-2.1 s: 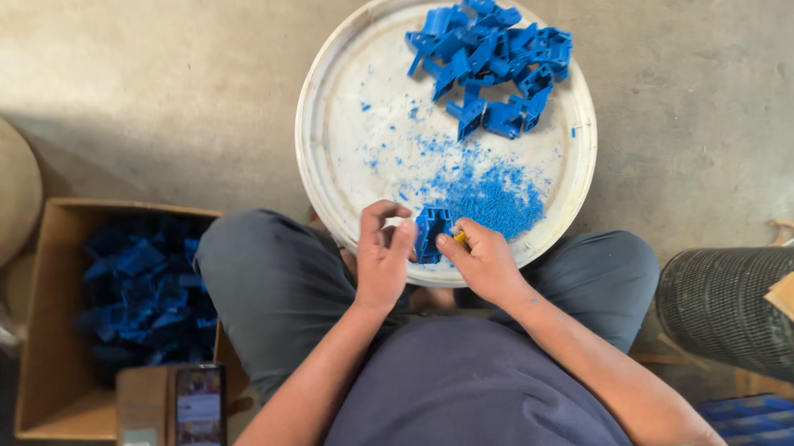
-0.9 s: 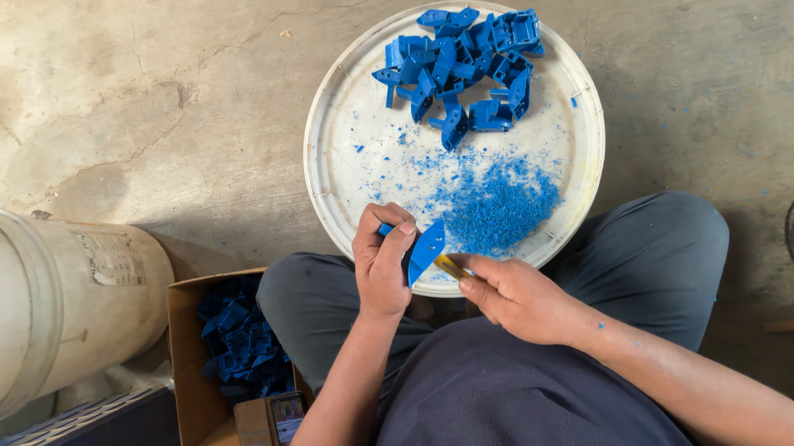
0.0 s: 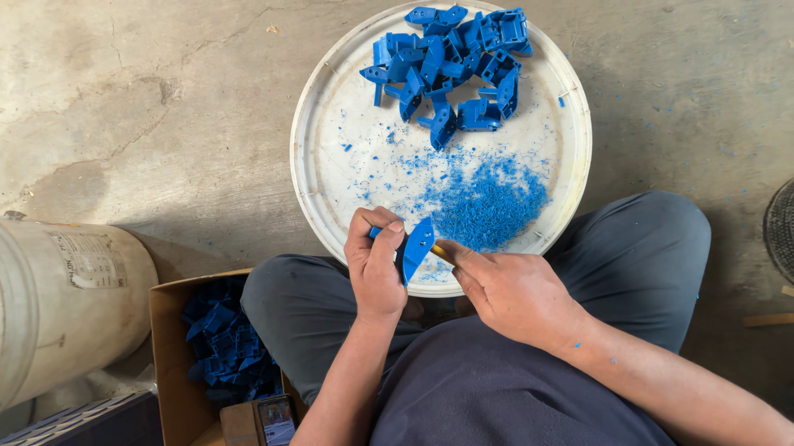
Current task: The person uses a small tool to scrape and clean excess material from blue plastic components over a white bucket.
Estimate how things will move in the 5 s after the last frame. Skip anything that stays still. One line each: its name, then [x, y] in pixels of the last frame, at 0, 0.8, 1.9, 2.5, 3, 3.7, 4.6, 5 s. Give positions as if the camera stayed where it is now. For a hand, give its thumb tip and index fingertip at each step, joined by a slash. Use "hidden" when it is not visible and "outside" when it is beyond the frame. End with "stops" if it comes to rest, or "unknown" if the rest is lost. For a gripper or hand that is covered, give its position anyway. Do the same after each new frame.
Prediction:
yellow utility knife: [443, 254] [445, 268] [441, 262] [441, 282] [448, 257] [435, 279] stops
right hand: [458, 275]/[440, 239] [454, 286]/[443, 252] [454, 281]/[444, 250] [449, 302]/[442, 270] [463, 274]/[452, 257] [449, 288]/[449, 305] [449, 280]/[444, 267] [446, 288]/[442, 268]

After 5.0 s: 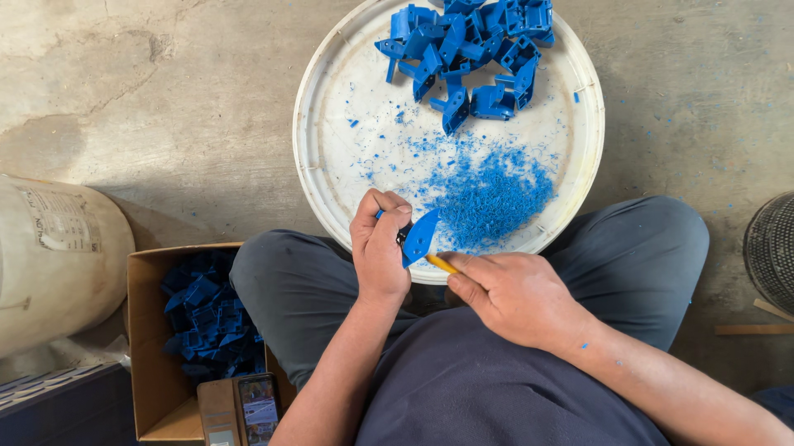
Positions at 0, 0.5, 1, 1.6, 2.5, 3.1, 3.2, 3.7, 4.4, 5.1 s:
blue plastic component: [418, 237] [420, 237] [420, 238] [420, 238] [420, 250] [414, 236] [420, 224] [413, 209] [415, 235] [417, 232]
yellow utility knife: [443, 264] [447, 256] [445, 265] [446, 268] [452, 268] [488, 253] [486, 233] [479, 184] [443, 246] [443, 245]
left hand: [402, 212]/[396, 226] [403, 213]/[398, 225] [402, 215]/[397, 227] [402, 216]/[399, 226] [409, 224]/[400, 232] [396, 212]/[393, 218] [399, 204]/[401, 209] [435, 236]/[416, 193] [433, 268]/[431, 228] [439, 259]/[437, 226]
right hand: [451, 280]/[447, 259] [453, 270]/[450, 249] [453, 282]/[453, 263] [451, 288]/[452, 261] [462, 281]/[469, 288] [478, 270]/[486, 272] [474, 252]/[481, 261] [467, 200]/[459, 196] [450, 255]/[450, 239] [453, 252]/[450, 234]

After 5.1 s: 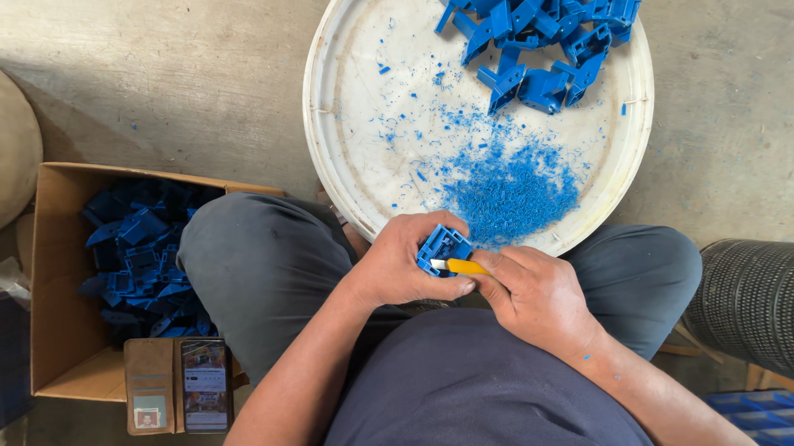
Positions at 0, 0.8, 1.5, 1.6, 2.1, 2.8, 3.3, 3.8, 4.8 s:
yellow utility knife: [464, 266] [467, 256] [481, 248] [481, 253] [479, 256] [475, 255] [475, 248] stops
left hand: [467, 288]/[465, 246] [482, 274]/[462, 229] [478, 268]/[454, 216] [477, 274]/[457, 220] [478, 280]/[463, 230] [482, 278]/[467, 233] [481, 265]/[461, 229] [461, 260]/[454, 222] [478, 270]/[463, 237]
right hand: [475, 277]/[475, 256] [483, 270]/[477, 245] [490, 261]/[485, 245] [488, 266]/[482, 248] [484, 267]/[484, 250] [484, 265]/[477, 249] [485, 261]/[482, 241] [488, 257]/[485, 247] [482, 265]/[478, 230]

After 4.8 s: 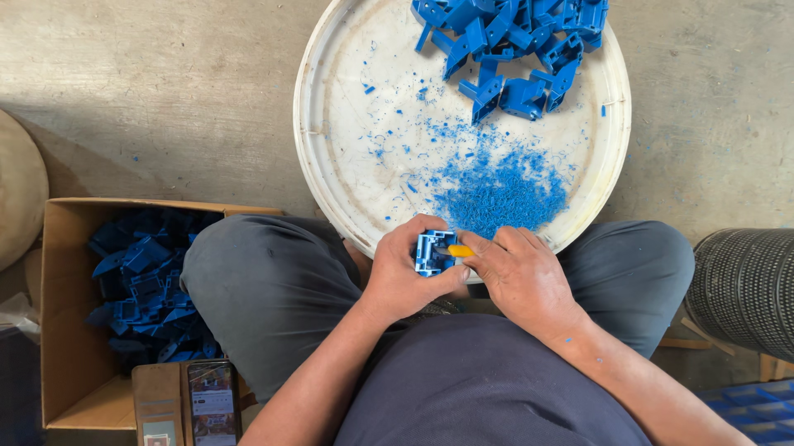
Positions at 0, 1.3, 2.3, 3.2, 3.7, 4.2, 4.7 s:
left hand: [465, 271]/[449, 240] [471, 268]/[448, 233] [474, 265]/[441, 225] stops
right hand: [469, 266]/[463, 233] [477, 263]/[469, 257] [476, 259]/[464, 248] [471, 259]/[470, 245] [473, 254]/[472, 243] [472, 253]/[475, 240] [474, 257]/[477, 247]

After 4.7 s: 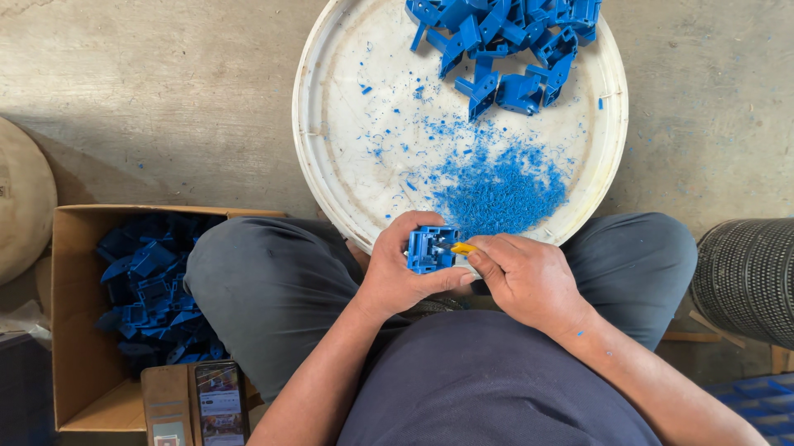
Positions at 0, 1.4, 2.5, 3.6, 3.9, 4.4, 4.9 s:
left hand: [466, 280]/[441, 226] [464, 275]/[443, 229] [466, 275]/[446, 228] [455, 280]/[448, 235] [455, 285]/[449, 241] [458, 292]/[453, 243] [462, 275]/[447, 234]
right hand: [472, 256]/[474, 245] [469, 266]/[461, 236] [470, 263]/[463, 236] [467, 262]/[460, 257] [467, 273]/[465, 253] [464, 276]/[463, 255] [470, 269]/[465, 245]

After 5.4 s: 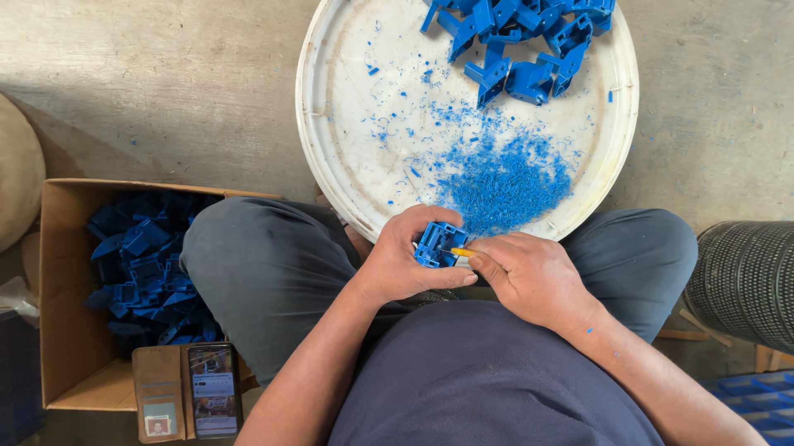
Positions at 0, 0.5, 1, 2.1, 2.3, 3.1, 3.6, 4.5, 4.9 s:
blue plastic component: [439, 244] [439, 244] [441, 245] [496, 228] [506, 235] [530, 225] [532, 183] [463, 212] [460, 215]
yellow utility knife: [465, 253] [462, 258] [464, 257] [586, 216] [591, 219] [580, 207] [583, 240] [508, 212] [510, 225]
left hand: [470, 281]/[457, 227] [468, 282]/[459, 230] [469, 283]/[461, 229] [483, 228]/[503, 203] [490, 239]/[509, 212] [518, 230]/[533, 203] [519, 173]/[513, 133] [469, 185]/[463, 184] [467, 190]/[457, 195]
right hand: [474, 257]/[473, 250] [471, 264]/[472, 258] [472, 264]/[474, 253] [592, 214]/[570, 217] [595, 215]/[577, 218] [546, 227]/[565, 176] [570, 192]/[569, 205] [509, 223]/[497, 191] [485, 224]/[494, 214]

